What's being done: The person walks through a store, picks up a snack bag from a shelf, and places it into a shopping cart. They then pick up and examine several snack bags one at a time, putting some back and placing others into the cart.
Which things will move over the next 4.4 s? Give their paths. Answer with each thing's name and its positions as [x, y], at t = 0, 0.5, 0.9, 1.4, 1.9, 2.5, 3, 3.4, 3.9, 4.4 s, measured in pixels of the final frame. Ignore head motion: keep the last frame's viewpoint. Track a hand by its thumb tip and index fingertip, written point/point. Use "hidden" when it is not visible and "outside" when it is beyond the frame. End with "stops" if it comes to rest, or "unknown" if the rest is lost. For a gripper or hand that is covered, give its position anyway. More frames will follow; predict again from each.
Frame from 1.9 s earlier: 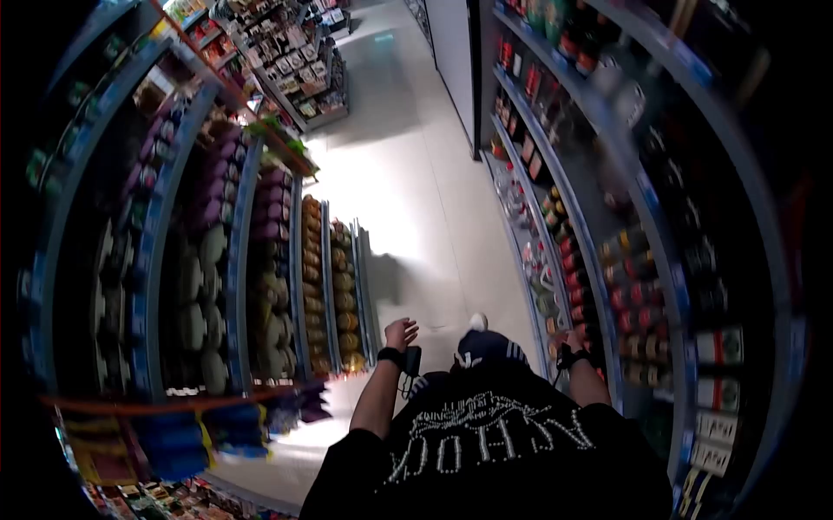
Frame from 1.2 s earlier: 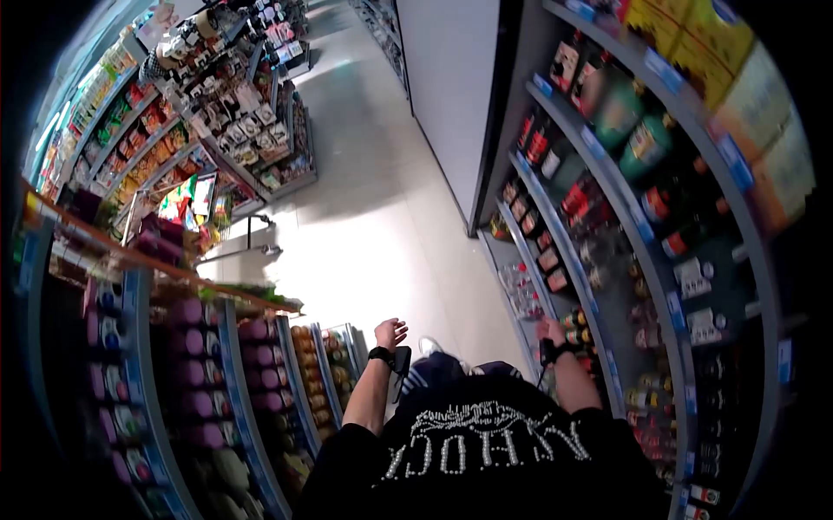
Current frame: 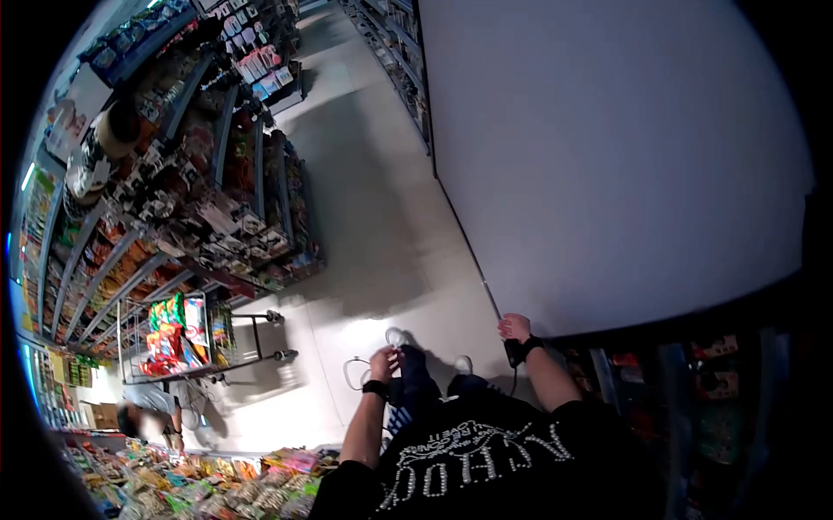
left hand: [388, 345]/[393, 343] [334, 259]/[338, 260] [307, 230]/[314, 232] [290, 187]/[293, 190] [292, 129]/[295, 131] [272, 86]/[276, 88] [256, 102]/[258, 104] [255, 84]/[255, 87] [220, 70]/[220, 72] [220, 81]/[220, 85]
right hand: [504, 311]/[503, 312] [477, 240]/[476, 244] [427, 194]/[425, 197] [397, 144]/[397, 147] [371, 109]/[370, 111] [352, 78]/[352, 79] [328, 67]/[329, 71] [315, 60]/[315, 64] [313, 62]/[313, 65] [332, 59]/[333, 62]

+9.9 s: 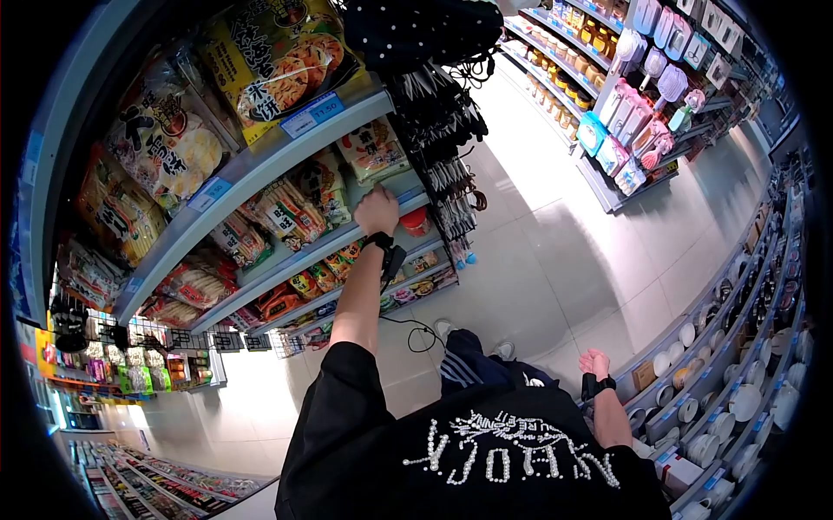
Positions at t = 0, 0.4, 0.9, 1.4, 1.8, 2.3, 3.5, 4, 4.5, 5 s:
left hand: [385, 187]/[380, 187] [385, 187]/[380, 185] [385, 187]/[378, 183] [385, 187]/[381, 187] [386, 188]/[383, 191] [374, 255]/[361, 235] [271, 437]/[274, 431] [208, 434]/[210, 431] [186, 402]/[190, 399] [168, 357]/[174, 355]
right hand: [592, 351]/[589, 346] [591, 350]/[588, 344] [590, 348]/[587, 343] [589, 349]/[586, 343] [590, 347]/[587, 343] [570, 326]/[567, 329] [278, 356]/[278, 356] [217, 376]/[219, 376] [203, 346]/[205, 348] [205, 323]/[206, 324]

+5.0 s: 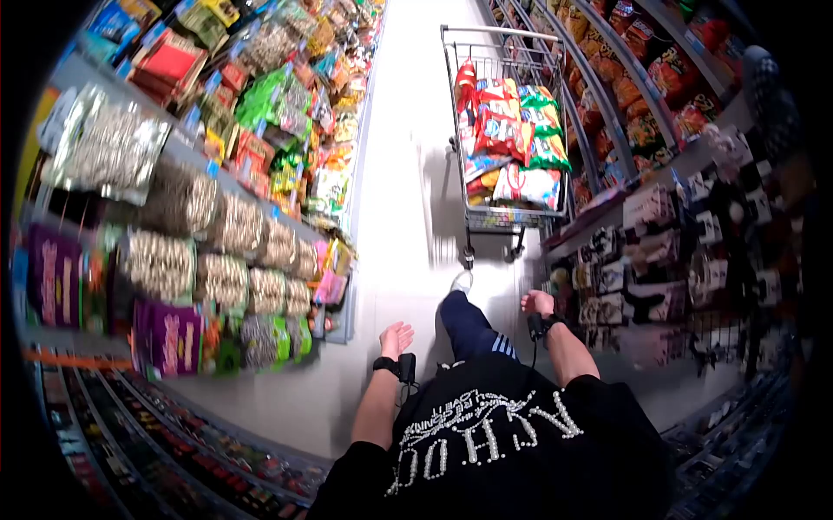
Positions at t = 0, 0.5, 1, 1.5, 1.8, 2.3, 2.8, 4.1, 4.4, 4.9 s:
metal shopping cart: [508, 146] [508, 146] [508, 146] [508, 146] [510, 129] [512, 77] [496, 54] [436, 2] stops
red tomato chip bag: [502, 136] [502, 136] [502, 136] [502, 136] [502, 136] [502, 136] [502, 136] [460, 23] [452, 16] [467, 31]
left hand: [395, 322]/[400, 318] [390, 198]/[396, 200] [409, 112]/[415, 116] [468, 50]/[473, 53] [468, 39]/[472, 41] [465, 24]/[467, 26] [453, 17]/[458, 18] [430, 16]/[434, 18] [438, 18]/[440, 24] [473, 32]/[475, 41]
right hand: [529, 289]/[525, 289] [509, 208]/[509, 214] [491, 200]/[490, 207] [485, 213]/[494, 221] [486, 203]/[497, 214] [493, 144]/[490, 148] [482, 117]/[480, 118] [459, 40]/[463, 43] [457, 36]/[459, 36] [475, 50]/[476, 49]

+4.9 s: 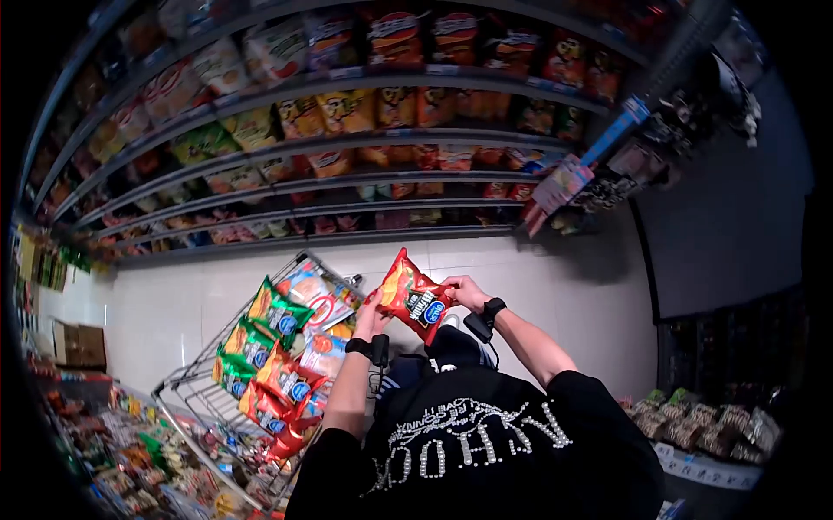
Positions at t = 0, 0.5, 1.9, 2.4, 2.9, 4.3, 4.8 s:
red tomato chip bag: [414, 298] [496, 254] [545, 224] [544, 224] [543, 221] [620, 9] [621, 18]
left hand: [379, 288]/[383, 288] [467, 254]/[466, 255] [508, 237]/[508, 235] [505, 238]/[505, 236] [503, 234]/[504, 234] [618, 8]/outside [606, 22]/[602, 3]
right hand: [446, 288]/[438, 287] [526, 266]/[520, 263] [574, 206]/[566, 209] [570, 206]/[561, 208] [567, 204]/[558, 208] [633, 23]/[642, 15] [633, 43]/[635, 35]

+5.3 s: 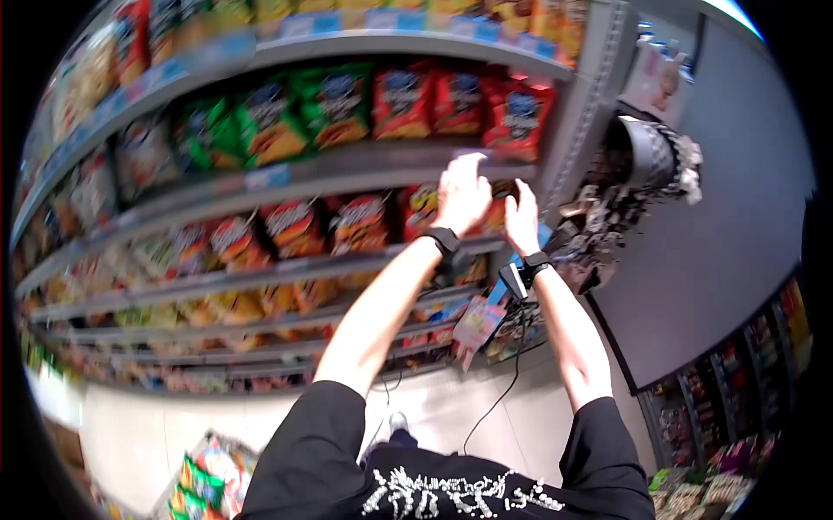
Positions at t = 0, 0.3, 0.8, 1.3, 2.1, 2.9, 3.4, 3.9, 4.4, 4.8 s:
red tomato chip bag: outside outside outside outside outside [359, 464] [394, 442] [382, 456] stops
left hand: [483, 175]/[481, 153] [367, 382]/[362, 373] outside outside outside [334, 461]/[337, 460] [341, 440]/[354, 437] [349, 439]/[347, 433] [333, 435]/[338, 433] [329, 435]/[336, 434]
right hand: [511, 195]/[520, 178] [395, 327]/[395, 314] [323, 453]/[322, 452] [291, 488]/[291, 488] [301, 483]/[299, 482] [391, 449]/[383, 443] [419, 429]/[409, 423] [402, 460]/[396, 447] [417, 444]/[405, 438] [415, 442]/[405, 436]

